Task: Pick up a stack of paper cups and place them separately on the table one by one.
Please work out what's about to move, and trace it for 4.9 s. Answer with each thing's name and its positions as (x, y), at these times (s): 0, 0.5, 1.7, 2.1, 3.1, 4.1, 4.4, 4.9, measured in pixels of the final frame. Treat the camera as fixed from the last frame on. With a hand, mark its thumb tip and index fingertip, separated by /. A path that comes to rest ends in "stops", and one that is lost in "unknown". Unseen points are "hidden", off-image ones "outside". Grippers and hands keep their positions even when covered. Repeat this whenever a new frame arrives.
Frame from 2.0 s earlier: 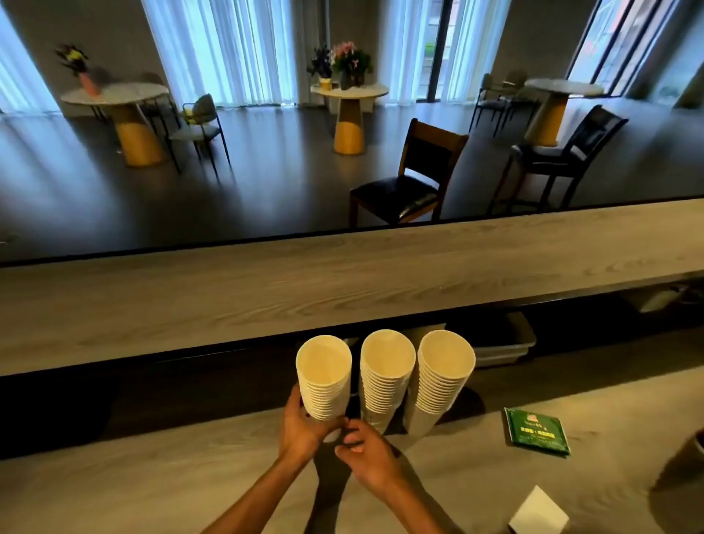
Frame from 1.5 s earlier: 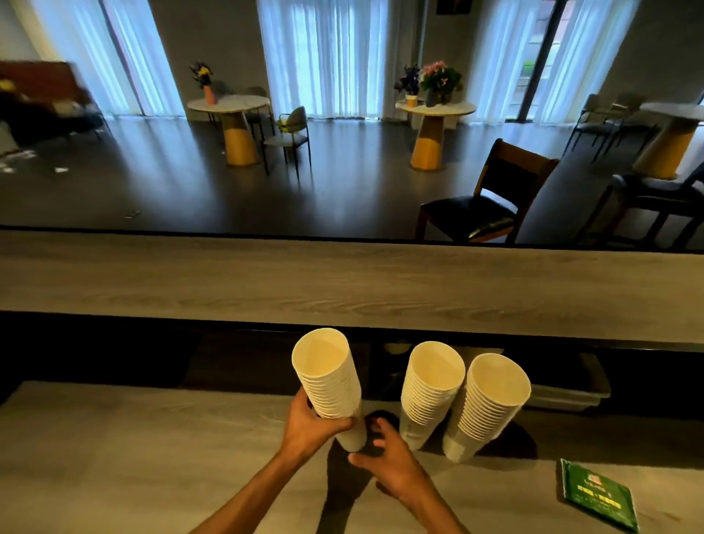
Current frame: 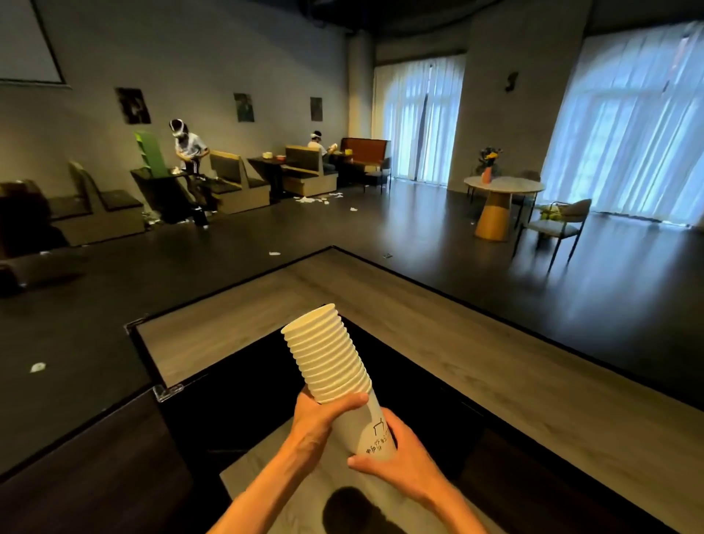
stack of white paper cups: (339, 383) (303, 346) (283, 215) (231, 175) (259, 230) (257, 233) (221, 218) (235, 225)
white paper cup: hidden hidden hidden (324, 238) (325, 226) (304, 208) stops
left hand: (370, 404)/(343, 372) (330, 358)/(308, 334) (295, 215)/(285, 210) (241, 168)/(229, 171) (266, 226)/(258, 223) (257, 223)/(260, 226) (231, 218)/(227, 211) (241, 220)/(238, 218)
right hand: (345, 461)/(365, 398) (304, 417)/(322, 364) (281, 255)/(305, 234) (311, 248)/(338, 235) (316, 237)/(334, 223) (275, 267)/(291, 248) (305, 262)/(320, 241) (295, 245)/(315, 231)

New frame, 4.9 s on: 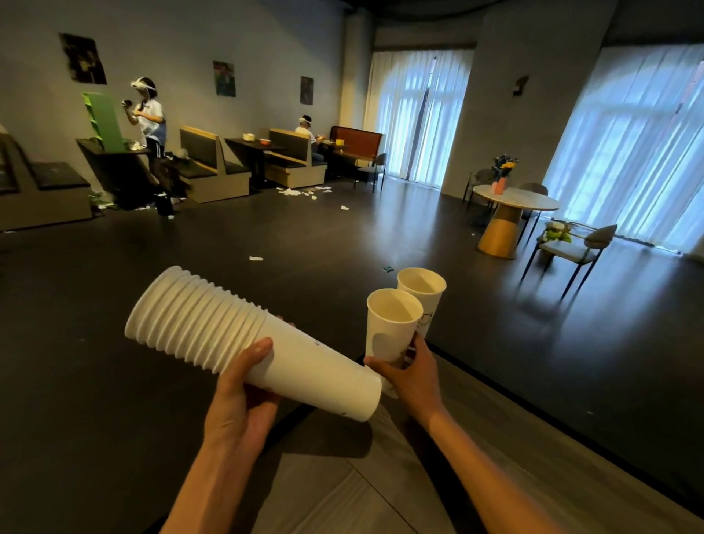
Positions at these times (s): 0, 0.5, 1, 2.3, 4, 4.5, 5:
stack of white paper cups: (253, 347) (300, 361) (311, 371) (109, 320) (282, 251) (314, 268) (350, 288)
white paper cup: hidden hidden hidden (334, 372) (359, 393) stops
white paper cup: hidden hidden hidden hidden (507, 369) (477, 337) (490, 335)
left hand: (273, 344)/(256, 318) (312, 358)/(297, 327) (333, 383)/(312, 333) (127, 325)/(116, 296) (290, 245)/(262, 224) unknown
right hand: (367, 361)/(400, 325) (382, 380)/(395, 368) (359, 445)/(361, 403) (311, 408)/(345, 367) (452, 392)/(483, 351) (440, 376)/(471, 335) (453, 389)/(478, 367)

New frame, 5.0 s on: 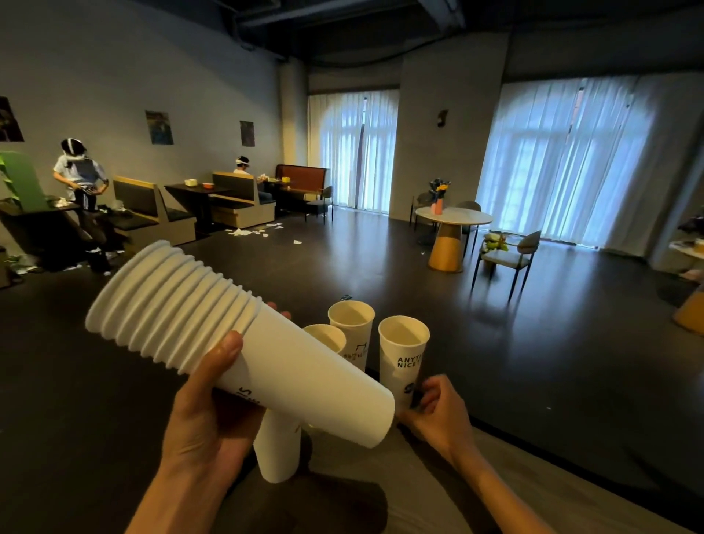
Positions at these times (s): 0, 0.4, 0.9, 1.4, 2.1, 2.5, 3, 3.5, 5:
stack of white paper cups: (240, 344) (368, 411) (299, 355) (182, 304) (290, 353) (381, 440) (247, 366) (136, 335) (411, 314)
white paper cup: hidden hidden (382, 472) (384, 443) (391, 417) stops
white paper cup: hidden hidden hidden hidden hidden hidden (347, 501) (336, 472) (353, 491)
left hand: (243, 339)/(250, 308) (391, 413)/(358, 350) (346, 403)/(320, 337) (208, 302)/(175, 272) (307, 349)/(295, 294) (410, 431)/(377, 356) (274, 385)/(260, 310) (123, 320)/(137, 265) (450, 307)/(405, 263)
right hand: (394, 416)/(416, 389) (410, 479)/(382, 430) (359, 507)/(375, 409) (355, 478)/(386, 416) (382, 480)/(398, 455) outside/(389, 461) outside/(351, 471) (306, 531)/(342, 459) (458, 468)/(480, 411)

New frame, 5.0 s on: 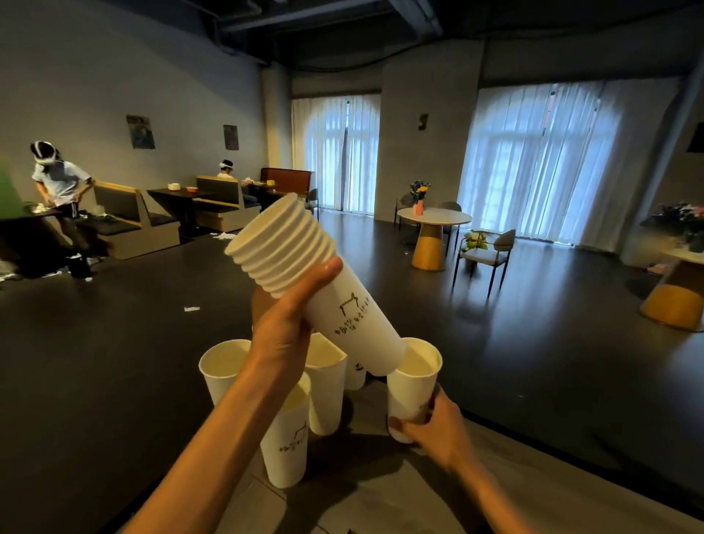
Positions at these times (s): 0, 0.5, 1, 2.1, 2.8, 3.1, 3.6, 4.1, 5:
stack of white paper cups: (317, 286) (294, 288) (411, 371) (291, 293) (434, 404) (407, 404) (353, 408) (297, 337) (345, 336)
white paper cup: (411, 391) (404, 363) hidden (412, 358) stops
white paper cup: hidden hidden hidden (379, 405) (399, 439) stops
white paper cup: hidden hidden hidden hidden hidden hidden hidden (341, 451) (342, 470)
left hand: (337, 278)/(319, 249) (311, 273)/(285, 249) (424, 340)/(407, 312) (300, 270)/(282, 242) (471, 394)/(442, 339) (450, 404)/(413, 340) (380, 388)/(349, 307) (330, 303)/(276, 232) (352, 274)/(309, 217)
right hand: (388, 425)/(412, 379) (383, 397)/(407, 360) (444, 388)/(414, 392) (351, 439)/(382, 391) (422, 492)/(429, 425) (382, 503)/(405, 427) (333, 507)/(349, 425) (301, 501)/(357, 433) (351, 533)/(376, 478)

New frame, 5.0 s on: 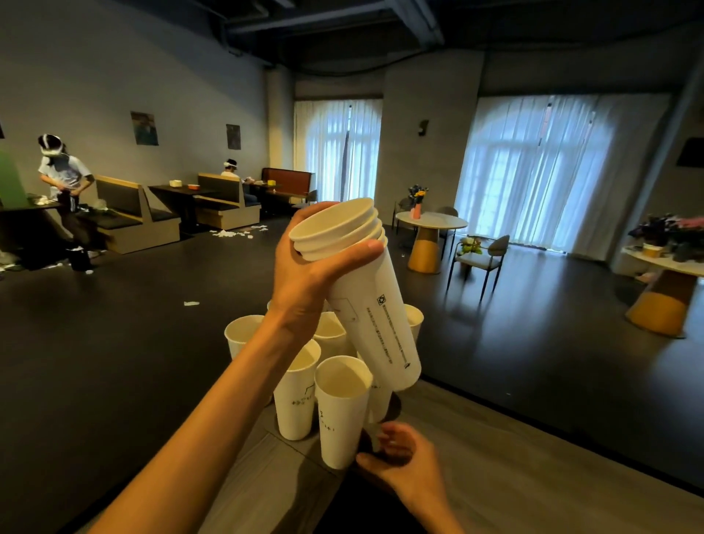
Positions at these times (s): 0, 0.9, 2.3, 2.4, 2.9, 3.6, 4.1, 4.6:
stack of white paper cups: (361, 295) (453, 279) (486, 370) (464, 357) (408, 284) (513, 404) (469, 410) (447, 416)
white paper cup: hidden (472, 386) hidden hidden (466, 341) stops
white paper cup: hidden hidden hidden (475, 398) (444, 400) (459, 393) stops
left hand: (369, 246)/(334, 207) (476, 247)/(420, 215) (499, 316)/(469, 285) (488, 306)/(449, 277) (428, 239)/(378, 214) (544, 353)/(505, 310) (500, 351)/(477, 317) (477, 354)/(457, 313)
right hand: (356, 468)/(376, 430) (448, 417)/(468, 378) (512, 402)/(478, 383) (465, 420)/(472, 378) (420, 428)/(454, 389) (529, 402)/(491, 412) (462, 455)/(449, 415) (430, 467)/(437, 416)

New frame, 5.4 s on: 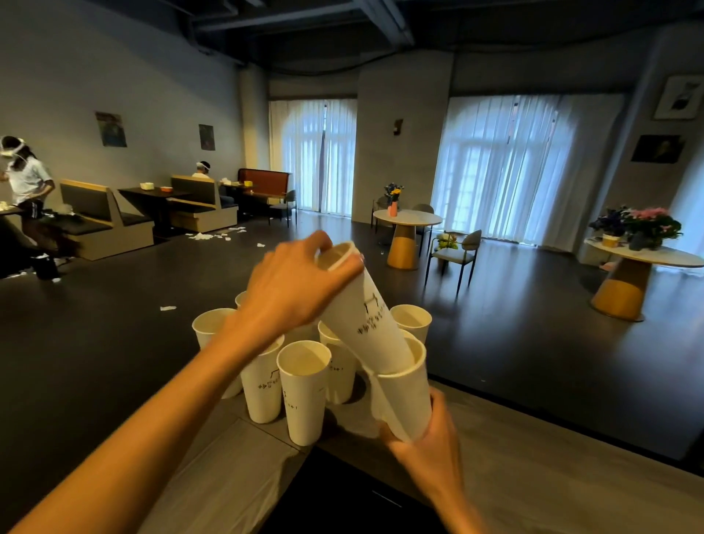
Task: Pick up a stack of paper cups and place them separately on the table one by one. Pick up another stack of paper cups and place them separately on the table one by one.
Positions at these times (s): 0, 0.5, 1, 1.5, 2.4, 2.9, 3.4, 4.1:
stack of white paper cups: (363, 308) (351, 296) (426, 319) (510, 364) hidden hidden hidden hidden
white paper cup: (404, 391) (375, 412) stops
white paper cup: hidden hidden hidden hidden (475, 343) (470, 349) (470, 360) (470, 360)
white paper cup: hidden hidden hidden hidden (461, 388) (453, 389) (461, 391) (491, 415)
left hand: (361, 251)/(336, 246) (327, 229)/(312, 227) (443, 252)/(410, 242) (544, 317)/(505, 297) (473, 393)/(483, 344) (464, 393)/(476, 343) (472, 373)/(470, 326) (691, 513)/(689, 470)
right hand: (373, 438)/(412, 387) (341, 452)/(383, 408) (412, 478)/(427, 413) (486, 418)/(510, 376) (446, 388)/(458, 364) (445, 391)/(456, 368) (479, 423)/(491, 384) outside/(668, 487)

